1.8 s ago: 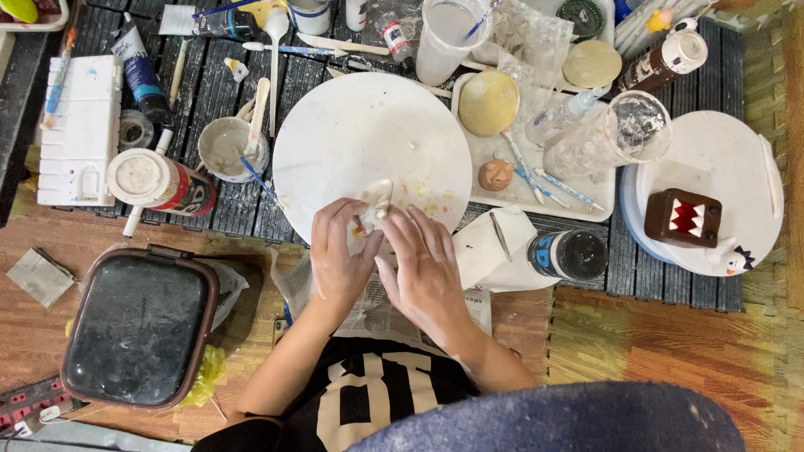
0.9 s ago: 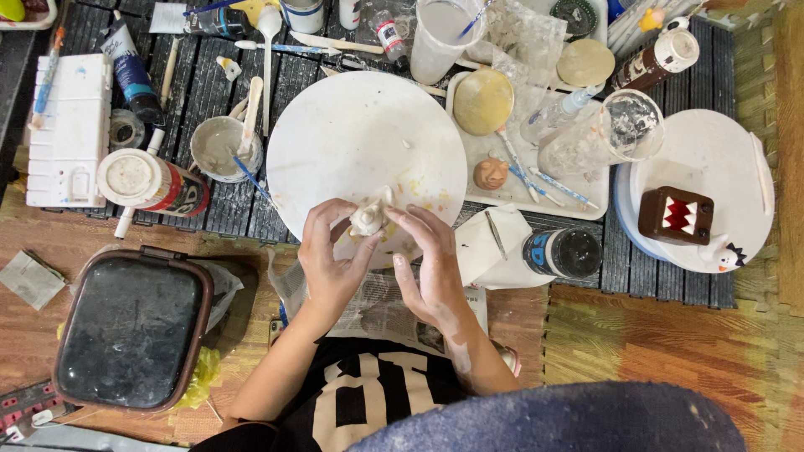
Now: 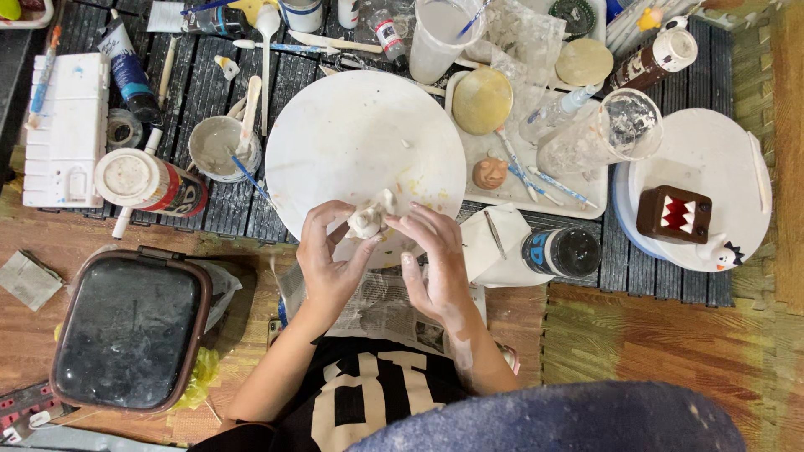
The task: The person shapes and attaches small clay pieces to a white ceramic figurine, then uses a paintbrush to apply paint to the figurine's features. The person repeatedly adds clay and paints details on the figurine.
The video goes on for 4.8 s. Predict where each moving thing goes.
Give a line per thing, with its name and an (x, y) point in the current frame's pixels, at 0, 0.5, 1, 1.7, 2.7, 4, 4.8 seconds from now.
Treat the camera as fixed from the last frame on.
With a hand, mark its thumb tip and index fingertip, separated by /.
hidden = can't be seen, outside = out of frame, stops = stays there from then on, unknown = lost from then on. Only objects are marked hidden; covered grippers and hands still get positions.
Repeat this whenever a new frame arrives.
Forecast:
white clay figurine with orange beak: (369, 218) (370, 220) (369, 220) (366, 222) (359, 212) (348, 200) (345, 199)
left hand: (380, 236)/(351, 208) (379, 236)/(352, 210) (369, 236)/(352, 204) (377, 239)/(354, 209) (370, 229)/(346, 207) (356, 226)/(362, 213) (350, 223)/(355, 214)
right hand: (401, 249)/(406, 218) (396, 255)/(402, 224) (412, 246)/(428, 215) (385, 249)/(381, 221) (408, 240)/(414, 214) (391, 257)/(397, 215) (405, 252)/(419, 209)

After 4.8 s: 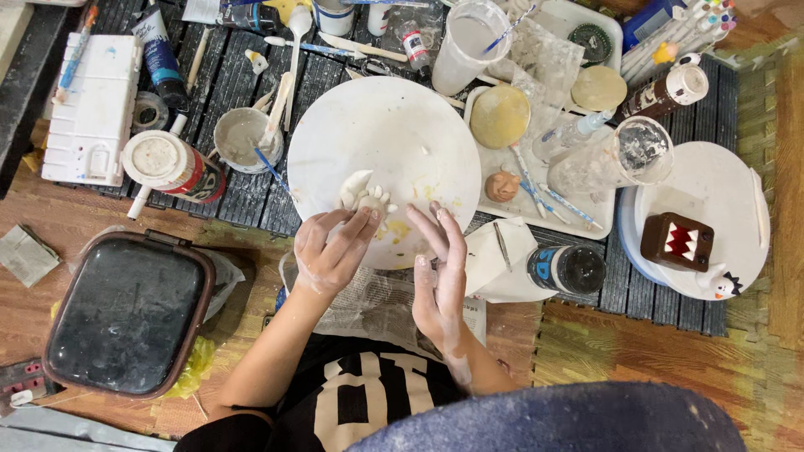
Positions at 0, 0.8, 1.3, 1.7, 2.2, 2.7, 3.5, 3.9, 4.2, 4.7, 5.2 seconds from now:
white clay figurine with orange beak: (366, 197) (383, 224) (386, 233) (385, 229) (383, 229) (384, 231) (380, 219) (373, 217) (376, 215) (373, 215) (370, 214)
left hand: (369, 222)/(375, 213) (385, 241)/(372, 206) (388, 250)/(381, 216) (386, 245)/(380, 211) (384, 245)/(376, 212) (385, 245)/(378, 213) (377, 230)/(371, 203) (379, 230)/(362, 205) (384, 230)/(366, 205) (381, 225)/(364, 202) (378, 225)/(364, 203)
right hand: (423, 253)/(441, 211) (412, 229)/(413, 206) (404, 231)/(405, 219) (408, 237)/(404, 226) (421, 236)/(418, 211) (414, 238)/(406, 214) (408, 243)/(428, 207) (392, 253)/(404, 218) (402, 248)/(420, 219) (399, 238)/(389, 204) (396, 241)/(386, 208)

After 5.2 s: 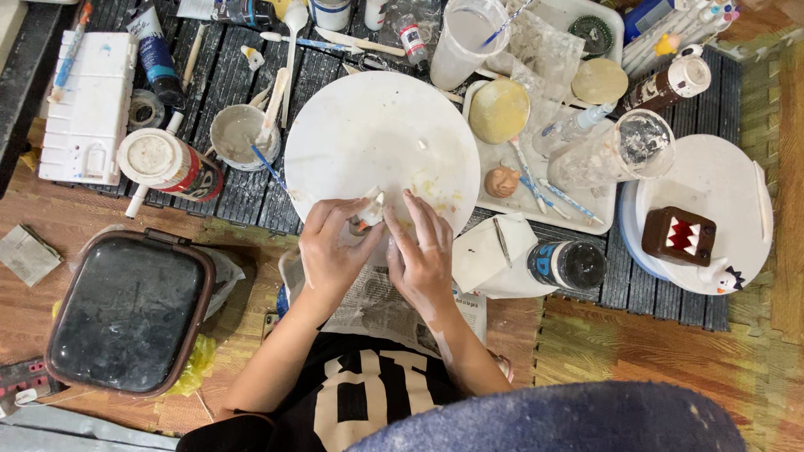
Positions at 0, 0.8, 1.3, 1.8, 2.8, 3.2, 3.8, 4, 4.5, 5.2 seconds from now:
white clay figurine with orange beak: (369, 212) (372, 210) (372, 212) (373, 213) (372, 210) (371, 208) (367, 211) (344, 221) (240, 223) (266, 188)
thin blue paintbrush: (268, 166) (268, 166) (268, 166) (268, 166) (268, 166) (268, 166) (268, 166) (268, 166) (268, 166) (399, 135)
left hand: (378, 224)/(363, 202) (382, 225)/(358, 205) (382, 225)/(361, 204) (382, 228)/(360, 204) (348, 240)/(335, 210) (351, 230)/(345, 217) (354, 249)/(339, 220) (341, 253)/(326, 216) (239, 237)/(247, 214) (270, 217)/(254, 193)
right hand: (396, 240)/(386, 207) (406, 235)/(393, 205) (414, 237)/(387, 209) (412, 239)/(390, 210) (383, 237)/(407, 183) (364, 239)/(381, 153) (363, 242)/(381, 152) (343, 255)/(358, 161) (318, 168)/(307, 138) (417, 130)/(403, 129)

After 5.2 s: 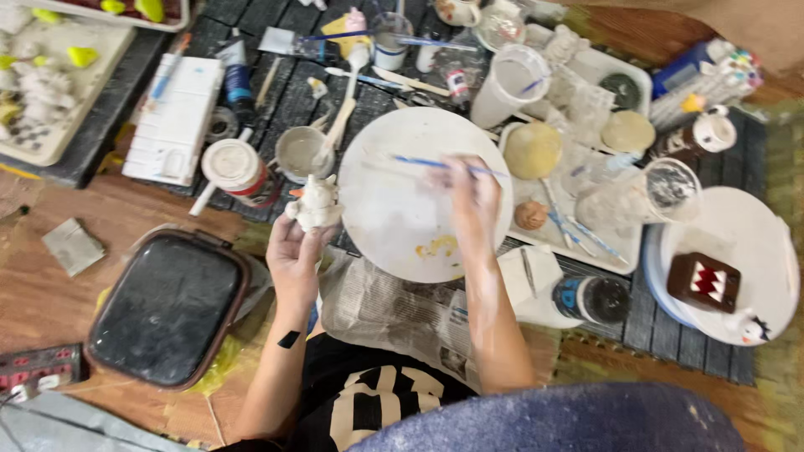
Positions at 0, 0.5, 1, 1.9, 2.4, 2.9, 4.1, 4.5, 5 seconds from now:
white clay figurine with orange beak: (314, 205) (407, 210) (408, 215) stops
thin blue paintbrush: (442, 166) (489, 265) (474, 270) (485, 278) (492, 262) (486, 268) (502, 265) (491, 258) (495, 262)
left hand: (315, 231)/(303, 208) (414, 239)/(392, 215) (418, 242)/(392, 219) (415, 242)/(383, 222) (417, 244)/(388, 224) (419, 244)/(390, 222) (414, 243)/(387, 221) stops
right hand: (457, 164)/(443, 162) (519, 280)/(504, 268) (495, 283)/(488, 273) (512, 291)/(496, 280) (516, 270)/(504, 261) (506, 273)/(496, 266) (530, 278)/(515, 268) (515, 264)/(502, 256) (518, 271)/(505, 263)

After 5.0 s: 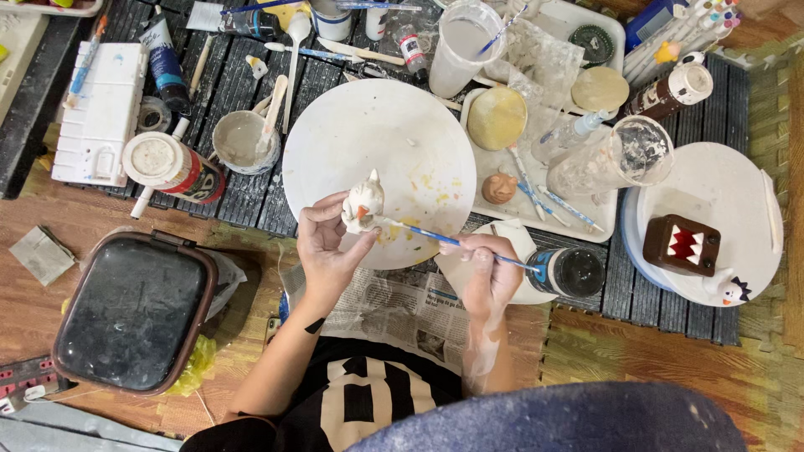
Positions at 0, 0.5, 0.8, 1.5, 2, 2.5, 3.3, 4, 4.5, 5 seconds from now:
thin blue paintbrush: (456, 244) (454, 238) (452, 234) (456, 240) (457, 244) (450, 276) (427, 266) (431, 265) (441, 268) (442, 268)
left hand: (373, 231)/(340, 211) (373, 233)/(340, 213) (377, 234)/(342, 213) (376, 232)/(340, 224) (373, 230)/(340, 221) (366, 225)/(345, 223) (355, 218)/(348, 225) (358, 216)/(345, 227) (358, 218)/(351, 225) (363, 220)/(352, 231)
right hand: (481, 251)/(470, 242) (495, 241)/(479, 235) (485, 236)/(471, 230) (485, 247)/(473, 236) (481, 250)/(473, 239) (475, 285)/(469, 278) (425, 267)/(427, 259) (426, 263)/(428, 255) (447, 264)/(444, 260) (441, 263)/(443, 257)

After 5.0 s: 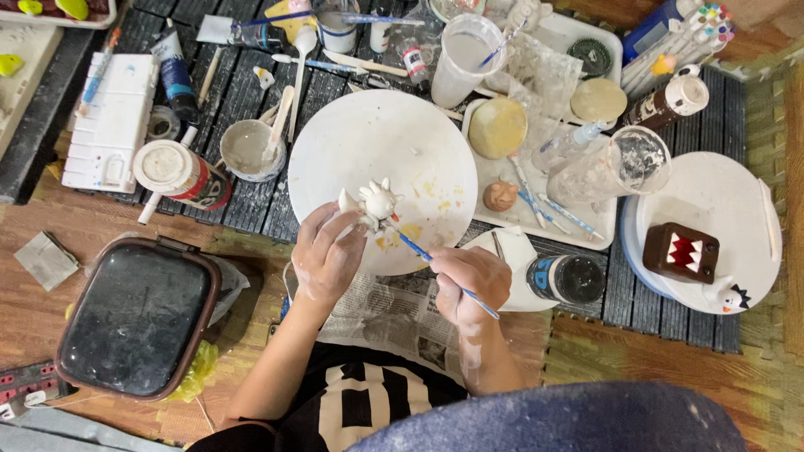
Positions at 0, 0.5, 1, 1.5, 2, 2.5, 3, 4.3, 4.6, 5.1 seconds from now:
white clay figurine with orange beak: (374, 205) (380, 204) (377, 202) (374, 209) (356, 206) (363, 209) (360, 209) (363, 211) (360, 212) (367, 213)
thin blue paintbrush: (441, 269) (443, 259) (452, 268) (470, 261) (462, 238) (448, 242) (448, 240) (436, 244) (445, 238) (444, 237)
left hand: (363, 224)/(353, 234) (369, 221)/(357, 230) (365, 219)/(353, 225) (368, 227)/(353, 228) (369, 234)/(333, 212) (375, 239)/(342, 218) (372, 237)/(337, 218) (372, 239)/(337, 217) (370, 238)/(337, 219) (377, 243)/(344, 220)
right hand: (440, 264)/(443, 259) (443, 250)/(444, 250) (459, 262)/(454, 258) (461, 300)/(469, 255) (495, 240)/(492, 235) (463, 246)/(468, 238) (460, 247)/(466, 237) (459, 245)/(457, 237) (473, 236)/(464, 230) (462, 236)/(464, 229)

